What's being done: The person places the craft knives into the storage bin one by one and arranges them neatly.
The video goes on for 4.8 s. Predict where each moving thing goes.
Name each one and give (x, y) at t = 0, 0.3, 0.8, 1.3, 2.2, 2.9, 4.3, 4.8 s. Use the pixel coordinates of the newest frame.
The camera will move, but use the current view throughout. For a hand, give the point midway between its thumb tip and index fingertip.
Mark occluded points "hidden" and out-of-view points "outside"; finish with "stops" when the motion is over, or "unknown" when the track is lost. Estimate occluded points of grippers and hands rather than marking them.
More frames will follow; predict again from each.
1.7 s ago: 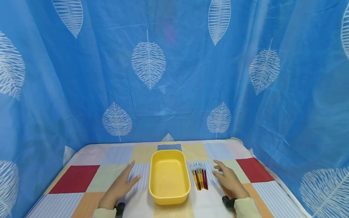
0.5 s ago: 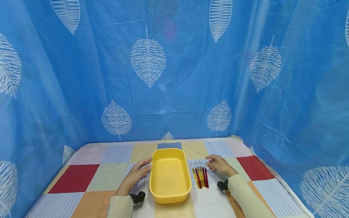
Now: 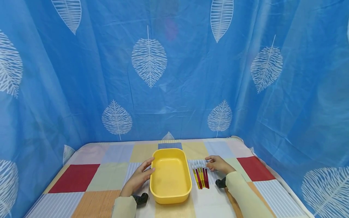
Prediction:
red craft knife: (207, 177) (207, 177) (207, 176) (208, 175) (205, 171) (201, 170) (182, 168) (176, 169)
right hand: (207, 164) (206, 165) (207, 164) (207, 162) (204, 156) (199, 155) (182, 153) (176, 155)

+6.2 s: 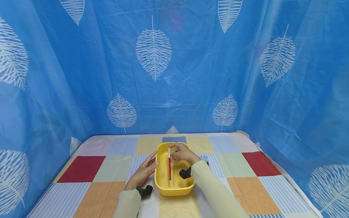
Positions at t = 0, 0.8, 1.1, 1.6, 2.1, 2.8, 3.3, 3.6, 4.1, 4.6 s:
red craft knife: (170, 165) (164, 170) (163, 172) (162, 174) stops
right hand: (170, 152) (164, 157) (162, 160) (162, 163) (163, 163) (166, 157) (169, 152) (173, 149) (180, 148) (188, 148)

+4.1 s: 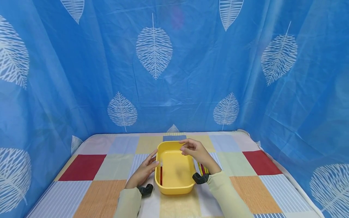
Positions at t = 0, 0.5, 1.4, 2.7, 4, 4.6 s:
right hand: (181, 146) (189, 147) (204, 153) (210, 157) (209, 154) (209, 151)

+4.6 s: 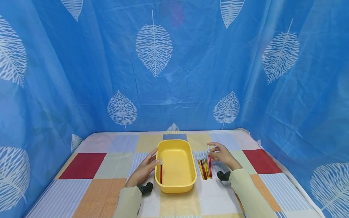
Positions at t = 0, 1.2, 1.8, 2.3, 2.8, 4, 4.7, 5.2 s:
red craft knife: (210, 162) (205, 162) (200, 162) (195, 160) (189, 160) (173, 164) (169, 168) (166, 170)
right hand: (209, 150) (203, 148) (199, 147) (193, 145) (187, 145) (172, 150) (168, 156) (165, 157)

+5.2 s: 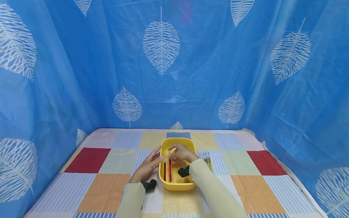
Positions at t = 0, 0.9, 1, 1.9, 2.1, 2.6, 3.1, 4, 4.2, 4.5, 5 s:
right hand: (169, 155) (166, 158) (166, 158) (168, 156) (168, 154) (172, 150) (179, 146) (199, 144) (202, 144) (206, 146) (210, 150)

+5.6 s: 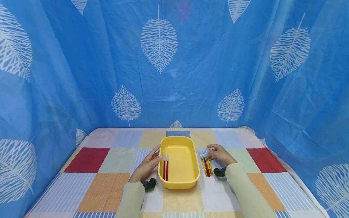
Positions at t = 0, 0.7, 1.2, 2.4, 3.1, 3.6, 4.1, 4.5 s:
gold craft knife: (209, 164) (210, 164) (211, 164) (210, 160) (206, 160) (200, 158) (193, 158) (188, 158)
right hand: (209, 151) (209, 153) (209, 151) (209, 146) (206, 144) (200, 142) (193, 143) (188, 143)

